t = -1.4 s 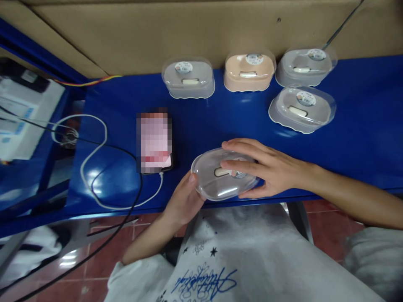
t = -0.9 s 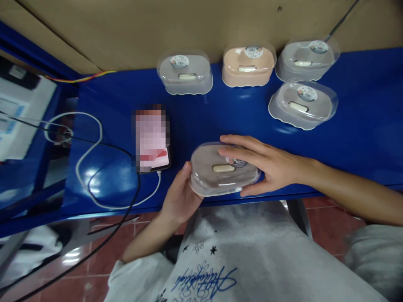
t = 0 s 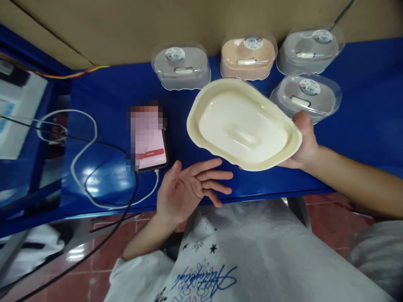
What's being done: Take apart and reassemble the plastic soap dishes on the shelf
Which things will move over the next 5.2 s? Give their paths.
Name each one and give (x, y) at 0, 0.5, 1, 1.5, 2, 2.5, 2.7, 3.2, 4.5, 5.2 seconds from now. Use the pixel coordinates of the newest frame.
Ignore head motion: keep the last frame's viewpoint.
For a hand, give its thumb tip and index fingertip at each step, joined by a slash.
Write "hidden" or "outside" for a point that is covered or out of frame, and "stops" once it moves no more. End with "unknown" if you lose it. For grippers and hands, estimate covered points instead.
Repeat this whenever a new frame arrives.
grey soap dish with clear lid: (243, 124) (225, 165) (219, 165) (221, 164) (231, 128) (230, 102) stops
clear soap dish lid: (309, 93) (309, 93) (309, 93) (309, 93) (309, 93) (298, 89) (291, 108) (248, 153) hidden (276, 134)
grey slotted soap dish insert: (305, 101) (305, 101) (305, 101) (305, 101) (305, 101) (293, 98) (287, 116) (228, 183) (246, 145) (231, 157)
cream soap dish base: (301, 103) (301, 103) (301, 103) (301, 103) (301, 103) (294, 103) (289, 121) (227, 185) (228, 180) (232, 192)
left hand: (182, 157)/(221, 161) (202, 182)/(209, 151) (215, 197)/(200, 157) (205, 173)/(202, 147) (201, 168)/(189, 137) (216, 179)/(216, 152) (224, 186)/(219, 156) (226, 199)/(216, 157) (223, 197)/(207, 147) (220, 208)/(232, 188)
right hand: (292, 116)/(223, 124) (245, 189)/(221, 154) (247, 193)/(232, 125) (242, 183)/(231, 121) (240, 150)/(239, 99) (281, 111)/(295, 66) (279, 133)/(281, 88) (244, 180)/(232, 130) (251, 168)/(237, 142) (244, 175)/(227, 149)

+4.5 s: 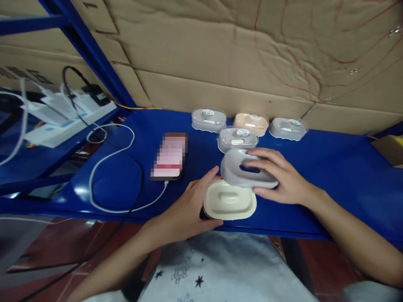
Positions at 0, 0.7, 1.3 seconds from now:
grey slotted soap dish insert: (249, 169) (237, 177) (242, 166)
cream soap dish base: (230, 200) (231, 217) (231, 211)
left hand: (220, 224)/(218, 169) (216, 237)/(232, 213) (217, 235)/(232, 209)
right hand: (250, 194)/(242, 169) (244, 199)/(233, 173) (246, 192)/(237, 164)

